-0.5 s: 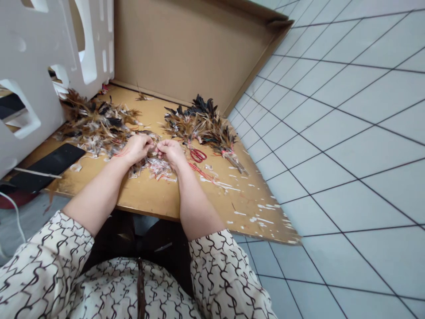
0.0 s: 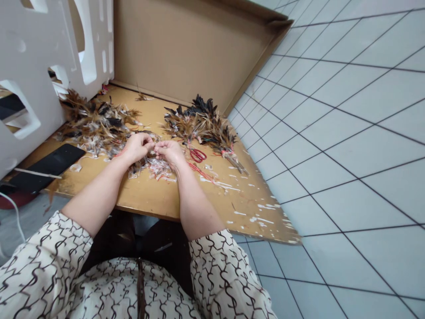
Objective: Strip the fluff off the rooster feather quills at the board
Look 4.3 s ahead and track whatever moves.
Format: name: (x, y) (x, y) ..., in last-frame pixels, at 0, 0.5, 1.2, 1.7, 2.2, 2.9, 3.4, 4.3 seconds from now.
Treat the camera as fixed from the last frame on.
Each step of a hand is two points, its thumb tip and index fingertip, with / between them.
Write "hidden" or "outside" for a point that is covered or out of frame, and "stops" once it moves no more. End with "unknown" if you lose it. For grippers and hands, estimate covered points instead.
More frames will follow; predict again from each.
right hand: (151, 149)/(154, 148) (150, 151)/(155, 149) (151, 149)/(156, 148) (154, 148)/(159, 147) (153, 147)/(159, 146) (156, 149)/(153, 148) (158, 146)/(152, 145) (158, 144)/(154, 145)

